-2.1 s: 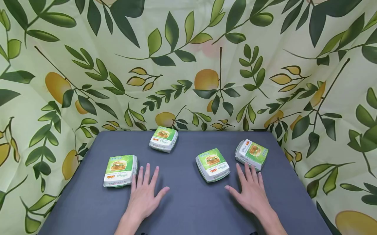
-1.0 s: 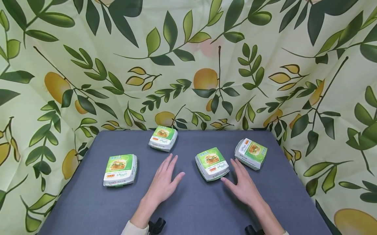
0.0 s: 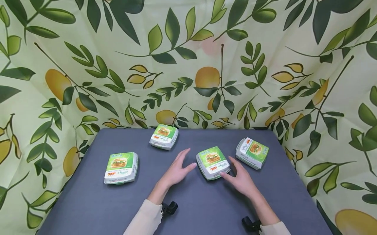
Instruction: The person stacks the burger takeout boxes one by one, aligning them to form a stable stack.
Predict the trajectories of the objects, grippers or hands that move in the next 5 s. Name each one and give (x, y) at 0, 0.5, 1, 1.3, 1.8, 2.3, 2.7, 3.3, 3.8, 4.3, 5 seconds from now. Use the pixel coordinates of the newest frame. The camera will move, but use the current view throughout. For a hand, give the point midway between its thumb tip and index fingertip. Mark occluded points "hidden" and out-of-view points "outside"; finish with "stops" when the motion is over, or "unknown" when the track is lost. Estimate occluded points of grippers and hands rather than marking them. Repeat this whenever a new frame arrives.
green and white burger box: (213, 163) (213, 163) (210, 163) (208, 164) (202, 166) (196, 169) (193, 171) (191, 173) stops
left hand: (194, 157) (201, 157) (201, 160) (199, 160) (193, 162) (186, 164) (184, 165) (181, 167) (181, 169) (183, 171) (184, 172)
right hand: (227, 166) (226, 165) (222, 165) (219, 166) (213, 168) (208, 171) (205, 174) stops

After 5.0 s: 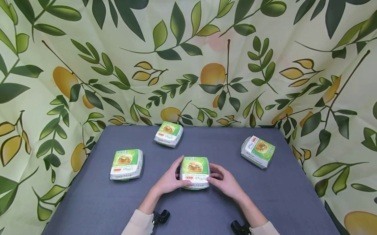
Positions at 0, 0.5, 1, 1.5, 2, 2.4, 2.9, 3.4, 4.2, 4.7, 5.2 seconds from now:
green and white burger box: (258, 151) (258, 151) (258, 151) (258, 151) (258, 151) (258, 151) (258, 152) (258, 152) (258, 151) (255, 151) (247, 149)
right hand: (210, 172) (218, 172) (231, 166) (247, 157) (262, 152) (270, 150) (274, 153) (271, 154) (271, 155) (268, 154) (260, 151)

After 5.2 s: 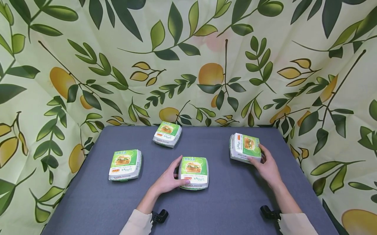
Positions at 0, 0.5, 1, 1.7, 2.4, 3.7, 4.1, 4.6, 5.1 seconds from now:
green and white burger box: (194, 173) (194, 173) (193, 174) (194, 173) (194, 174) (194, 185) stops
green and white burger box: (246, 148) (237, 147) (230, 149) (219, 151) (210, 156) (200, 163) stops
left hand: (187, 169) (187, 170) (187, 170) (187, 170) (187, 170) (182, 159) (186, 160) stops
right hand: (258, 150) (250, 149) (242, 150) (231, 153) (222, 157) (212, 163) (211, 162) (215, 159) (216, 161)

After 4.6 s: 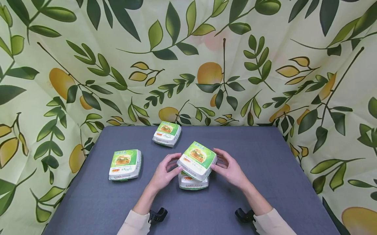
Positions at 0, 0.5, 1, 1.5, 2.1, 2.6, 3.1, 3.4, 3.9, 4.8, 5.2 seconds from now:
left hand: (183, 162) (184, 160) (185, 161) (183, 162) (183, 162) (183, 162) (181, 161) (176, 157) (167, 144) (161, 132) (160, 133)
right hand: (214, 159) (215, 160) (211, 165) (209, 167) stops

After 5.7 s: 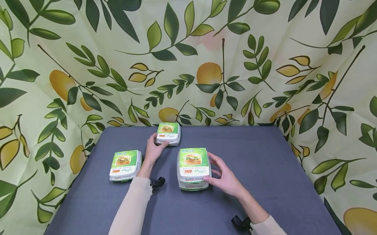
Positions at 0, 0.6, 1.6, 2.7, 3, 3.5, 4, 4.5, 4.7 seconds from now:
green and white burger box: (168, 134) (169, 133) (169, 133) (169, 128) (170, 128) (172, 129) (176, 134) (182, 142) (183, 143)
left hand: (163, 138) (163, 138) (162, 137) (162, 132) (163, 132) (164, 134) (167, 139) (173, 146) (174, 148)

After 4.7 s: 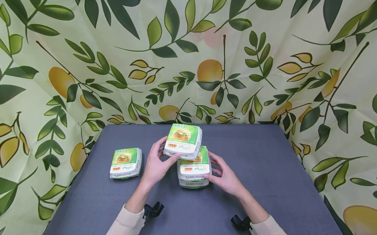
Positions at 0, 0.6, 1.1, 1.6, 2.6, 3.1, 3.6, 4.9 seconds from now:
green and white burger box: (194, 167) (194, 169) (194, 171) (194, 171) (194, 173) (194, 175) stops
green and white burger box: (183, 141) (186, 144) (188, 147) (188, 146) (190, 149) (192, 152) (194, 153) (196, 155)
left hand: (174, 146) (178, 150) (178, 152) (178, 147) (181, 147) (183, 151) (185, 152) (185, 154)

